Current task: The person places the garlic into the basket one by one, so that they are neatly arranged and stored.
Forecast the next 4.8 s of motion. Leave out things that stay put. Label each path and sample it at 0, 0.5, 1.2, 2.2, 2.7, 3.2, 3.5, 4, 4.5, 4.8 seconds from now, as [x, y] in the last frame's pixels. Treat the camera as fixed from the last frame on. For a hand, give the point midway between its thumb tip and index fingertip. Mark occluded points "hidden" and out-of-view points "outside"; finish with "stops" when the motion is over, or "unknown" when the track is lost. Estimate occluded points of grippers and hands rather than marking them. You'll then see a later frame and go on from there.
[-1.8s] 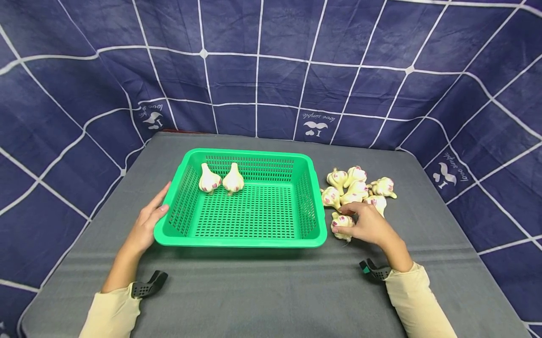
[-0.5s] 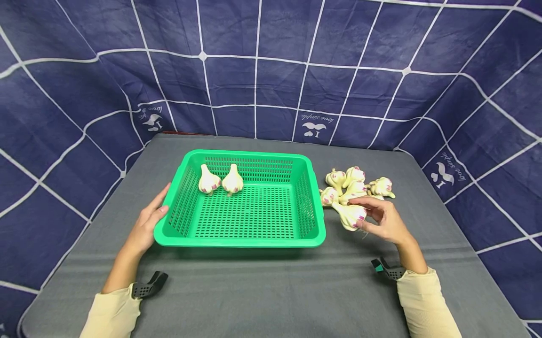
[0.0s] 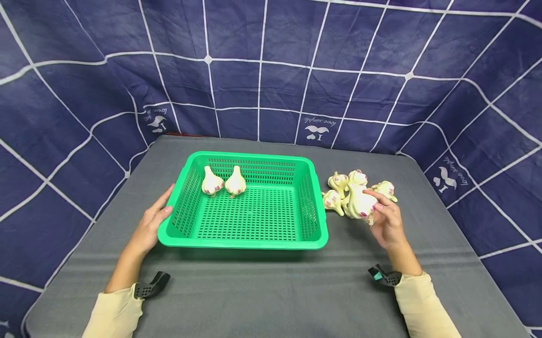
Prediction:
white garlic bulb with purple marks: [361, 205] [359, 203] [358, 196] [318, 184] [298, 175] [285, 169] [279, 165] [260, 160] [248, 164] [247, 168]
right hand: [369, 200] [367, 198] [364, 198] [319, 186] [300, 181] [286, 172] [280, 168] [262, 163] [248, 165] [249, 173]

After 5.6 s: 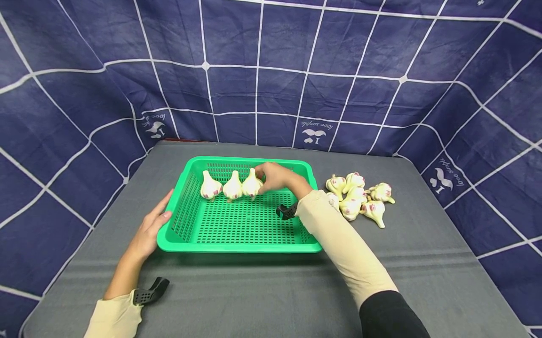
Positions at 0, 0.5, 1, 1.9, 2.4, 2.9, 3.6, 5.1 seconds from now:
right hand: [254, 189] [255, 190] [256, 188] [265, 182] [272, 183] [283, 195] [318, 203] [315, 215]

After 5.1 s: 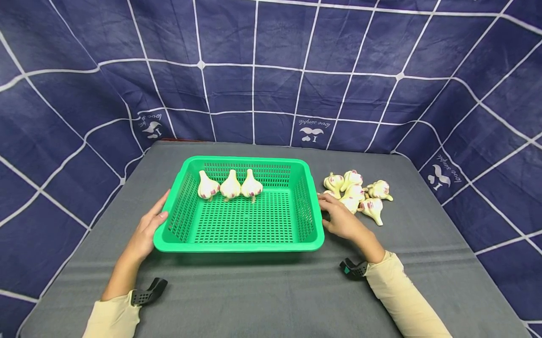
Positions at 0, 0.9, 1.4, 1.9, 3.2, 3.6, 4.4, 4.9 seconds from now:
white garlic bulb with purple marks: hidden [323, 214] [326, 218] [335, 217] [343, 195] [336, 189] [316, 184] [302, 178]
right hand: [313, 214] [317, 220] [324, 222] [339, 220] [350, 200] [343, 196] [321, 185] [306, 178]

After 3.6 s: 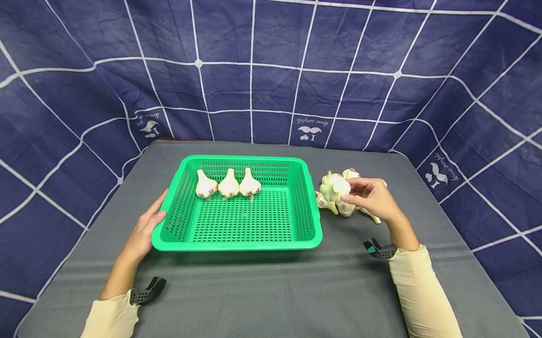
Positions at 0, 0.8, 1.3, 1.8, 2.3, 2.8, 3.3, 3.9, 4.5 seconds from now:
white garlic bulb with purple marks: [335, 188] [314, 182] [300, 177] [298, 169] [285, 174] [286, 173] [272, 161] [263, 171] [267, 183]
right hand: [341, 194] [319, 184] [304, 177] [303, 161] [291, 173] [292, 170] [280, 158] [268, 169] [269, 181]

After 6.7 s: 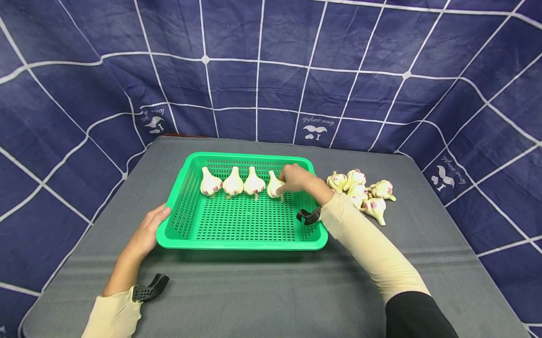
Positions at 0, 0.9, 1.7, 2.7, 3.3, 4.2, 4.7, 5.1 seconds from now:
right hand: [278, 188] [281, 188] [279, 184] [284, 171] [320, 165] [367, 186] [379, 198] [391, 203]

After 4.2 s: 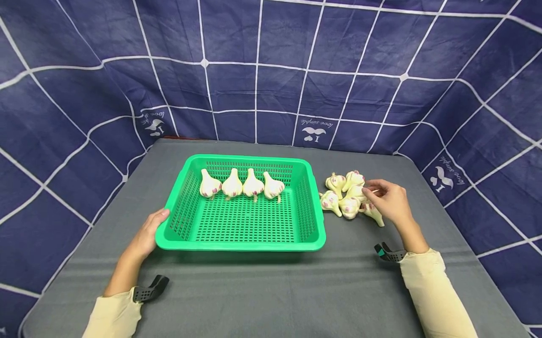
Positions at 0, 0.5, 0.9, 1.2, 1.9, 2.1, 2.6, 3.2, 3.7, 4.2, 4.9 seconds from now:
white garlic bulb with purple marks: [372, 209] [375, 208] [379, 209] [381, 210] [380, 207] [380, 204] [381, 199] [371, 191] [361, 180] [350, 174] [326, 170]
right hand: [365, 187] [378, 199] [389, 204] [388, 208] [384, 209] [385, 207] [384, 202] [374, 193] [364, 182] [354, 174] [331, 169]

